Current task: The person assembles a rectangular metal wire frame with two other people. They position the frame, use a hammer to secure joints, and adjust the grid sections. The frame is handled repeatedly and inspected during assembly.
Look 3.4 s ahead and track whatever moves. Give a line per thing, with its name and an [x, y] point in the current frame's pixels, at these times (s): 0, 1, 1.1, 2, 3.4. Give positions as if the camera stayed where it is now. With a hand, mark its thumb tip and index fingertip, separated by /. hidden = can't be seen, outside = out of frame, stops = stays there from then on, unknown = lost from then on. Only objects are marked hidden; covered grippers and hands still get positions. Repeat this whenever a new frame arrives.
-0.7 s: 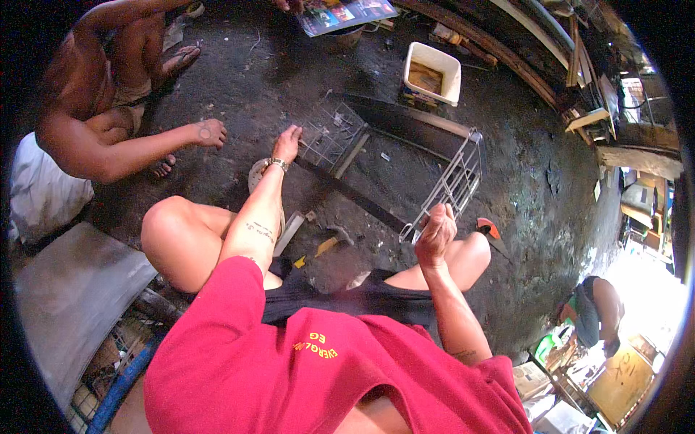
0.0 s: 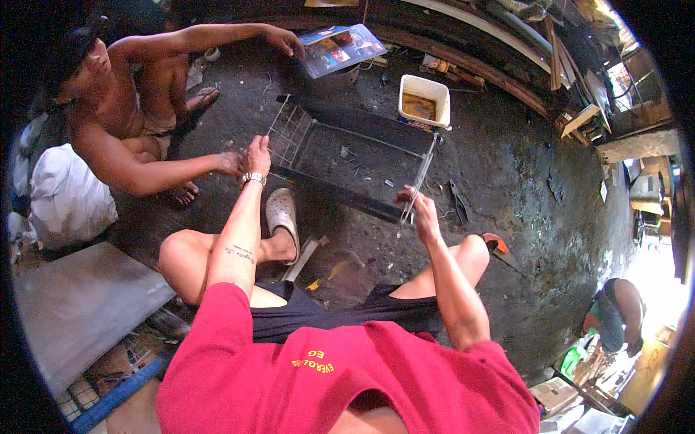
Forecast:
black metal rack with wire grid ends: [353, 155] [345, 149] [350, 148] [373, 166] [334, 131]
left hand: [267, 137]/[263, 143] [271, 176]/[271, 172] [282, 183]/[283, 179] [294, 189]/[294, 185] [297, 122]/[285, 114]
right hand: [414, 187]/[403, 193] [420, 168]/[417, 164] [424, 165]/[424, 158] [433, 206]/[438, 199] [481, 234]/[486, 229]

